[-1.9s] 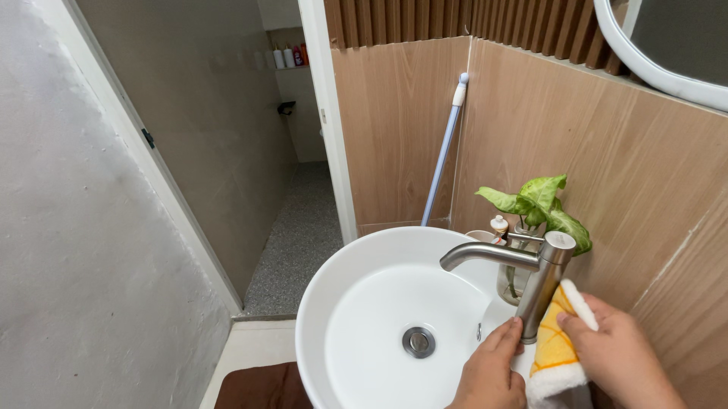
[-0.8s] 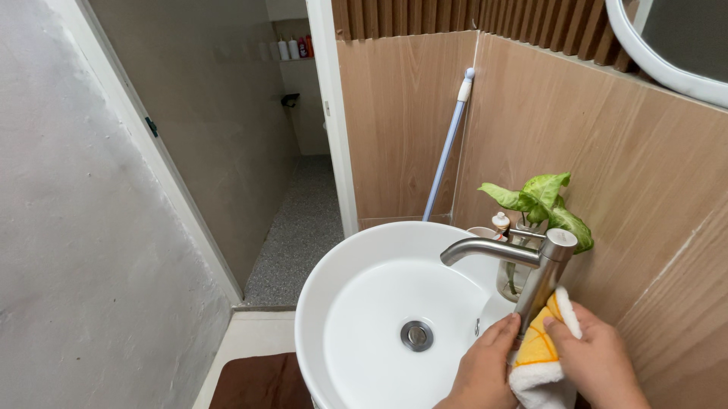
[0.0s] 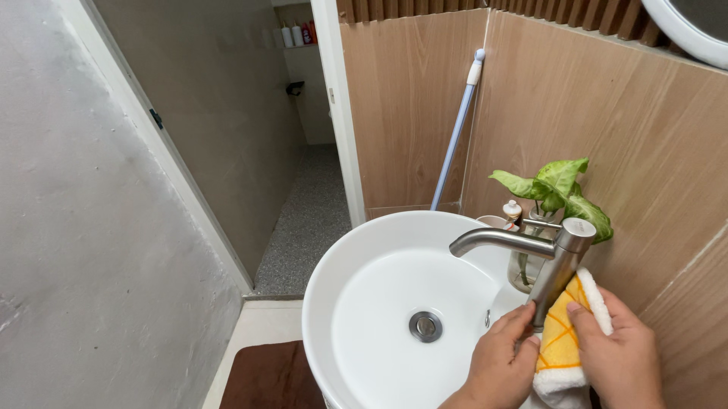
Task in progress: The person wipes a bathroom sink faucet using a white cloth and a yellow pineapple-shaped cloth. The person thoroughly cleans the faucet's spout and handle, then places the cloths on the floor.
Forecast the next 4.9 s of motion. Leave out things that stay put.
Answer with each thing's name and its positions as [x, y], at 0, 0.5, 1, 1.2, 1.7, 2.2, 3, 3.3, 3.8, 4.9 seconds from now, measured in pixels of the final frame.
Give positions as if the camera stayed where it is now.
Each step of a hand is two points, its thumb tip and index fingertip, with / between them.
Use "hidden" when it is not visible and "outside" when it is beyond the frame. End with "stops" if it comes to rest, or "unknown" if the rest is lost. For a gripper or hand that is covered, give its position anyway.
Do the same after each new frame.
yellow pineapple-shaped cloth with white back: [563, 341] [555, 345] [570, 345] [556, 351] [570, 331] [566, 339] [557, 346] [571, 344] [571, 338] [505, 304]
left hand: [530, 342]/[529, 306] [557, 362]/[528, 308] [577, 382]/[540, 319] [562, 379]/[534, 327] [545, 313]/[530, 266] [468, 266]/[484, 228] [450, 268]/[448, 247] [442, 275]/[450, 254] [495, 333]/[554, 381] [493, 292]/[510, 286]
right hand: [574, 307]/[574, 290] [560, 325]/[558, 304] [577, 313]/[572, 291] [563, 321]/[558, 304] [575, 302]/[568, 281] [578, 305]/[576, 279] [569, 309]/[565, 289] [590, 305]/[578, 286] [613, 311]/[591, 292] [545, 300]/[533, 289]

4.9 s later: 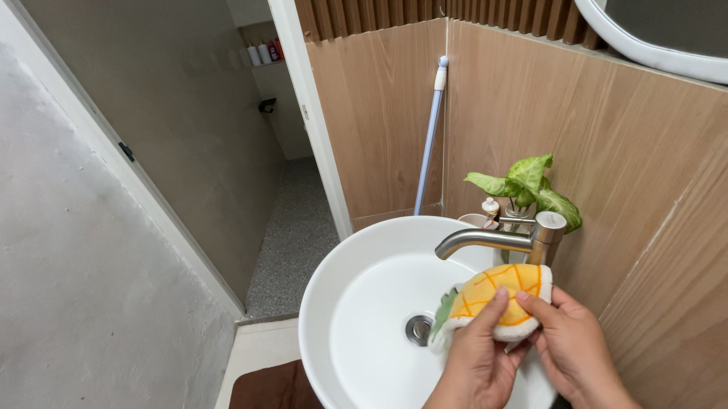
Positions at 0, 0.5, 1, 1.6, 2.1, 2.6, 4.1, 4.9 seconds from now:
yellow pineapple-shaped cloth with white back: [491, 301] [475, 274] [480, 271] [489, 271] [489, 269] [450, 276] [486, 276] [480, 267]
left hand: [478, 291]/[493, 284] [457, 267]/[466, 252] [456, 269]/[474, 253] [465, 267]/[484, 250] [473, 266]/[489, 253] [448, 270]/[466, 256] [490, 270]/[496, 254] [480, 263]/[486, 248]
right hand: [527, 293]/[515, 283] [550, 294]/[553, 266] [539, 323]/[549, 288] [537, 328]/[551, 289] [531, 325]/[545, 288] stops

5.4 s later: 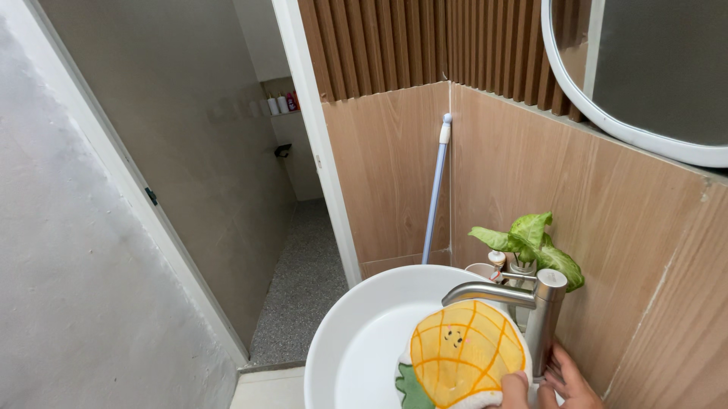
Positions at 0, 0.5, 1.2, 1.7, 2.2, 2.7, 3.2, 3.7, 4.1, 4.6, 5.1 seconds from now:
yellow pineapple-shaped cloth with white back: [464, 357] [442, 302] [447, 300] [410, 284] [453, 282] [436, 299] [464, 302] [456, 312] [446, 313] [446, 316] [464, 304]
left hand: [459, 304]/[461, 286] [482, 311]/[484, 317] [488, 308]/[477, 283] [458, 313]/[448, 304] [475, 305]/[461, 293] [475, 311]/[477, 272] [518, 330]/[513, 286] [521, 320]/[501, 274] [512, 312]/[488, 267] [514, 321]/[491, 276] [535, 325]/[515, 276]
right hand: [543, 380]/[555, 340] [549, 382]/[558, 341] [551, 378]/[560, 338] [548, 376]/[557, 334] [549, 379]/[556, 340] [547, 376]/[557, 337] [547, 374]/[559, 335] [544, 353]/[545, 323] stops

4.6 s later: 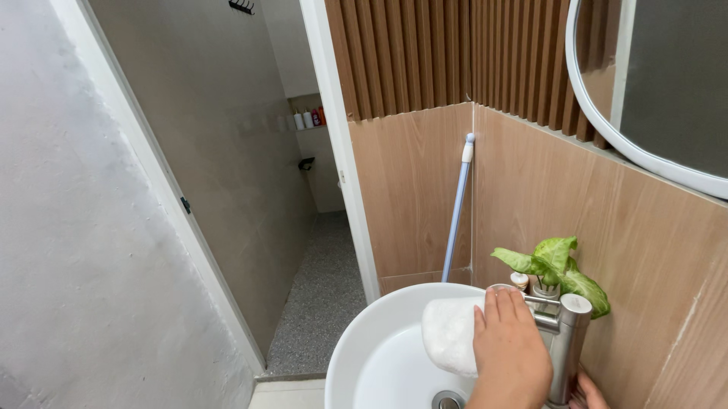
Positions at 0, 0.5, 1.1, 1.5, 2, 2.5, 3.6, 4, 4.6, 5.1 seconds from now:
yellow pineapple-shaped cloth with white back: [464, 329] [482, 319] [479, 319] [459, 326] [490, 319] [467, 330] [470, 329] [484, 327] [476, 332] [470, 333]
left hand: [534, 338]/[510, 291] [556, 342]/[535, 292] [548, 343]/[531, 294] [516, 322]/[501, 278] [496, 289]/[501, 280] [470, 292]/[483, 300] [477, 278]/[481, 288] [496, 274]/[497, 284] [487, 279]/[491, 289] [487, 286]/[489, 300]
right hand: [562, 380]/[570, 344] [566, 379]/[570, 344] [559, 397]/[581, 356] [566, 374]/[592, 327] [555, 368]/[577, 317] [558, 369]/[575, 322] [545, 378]/[563, 340] [544, 378]/[568, 337] [548, 382]/[574, 345] [548, 381]/[574, 344]

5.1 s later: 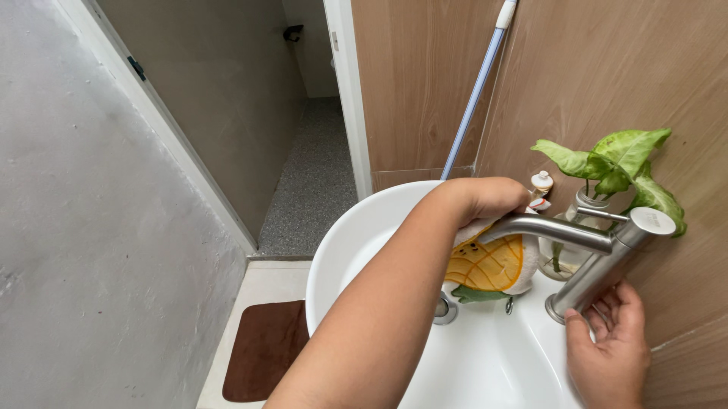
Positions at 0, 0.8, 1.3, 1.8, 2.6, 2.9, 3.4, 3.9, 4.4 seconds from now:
yellow pineapple-shaped cloth with white back: [491, 257] [526, 250] [498, 220] [468, 231] [481, 233] [506, 225] [513, 226] [486, 235] [487, 235]
left hand: [523, 207]/[522, 223] [574, 206]/[570, 216] [579, 249]/[587, 219] [538, 240]/[542, 196] [562, 254]/[568, 208] [585, 264]/[591, 216] [592, 271]/[601, 225] [576, 259]/[581, 213] [574, 254]/[578, 205]

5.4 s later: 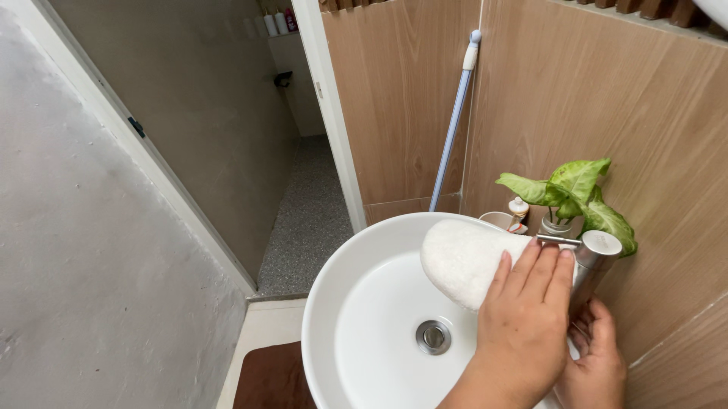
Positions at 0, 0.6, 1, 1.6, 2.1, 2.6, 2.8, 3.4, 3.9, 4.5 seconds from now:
yellow pineapple-shaped cloth with white back: [478, 261] [474, 261] [444, 267] [474, 265] [487, 266] [470, 267] [487, 268] [461, 278] [437, 266] [455, 264]
left hand: [554, 300]/[556, 254] [551, 294]/[555, 246] [513, 259]/[511, 228] [553, 286]/[556, 247] [572, 300]/[577, 255] [553, 282]/[553, 241] [575, 299]/[577, 254] [526, 302]/[530, 262] [505, 262]/[505, 228] [528, 273]/[527, 240]

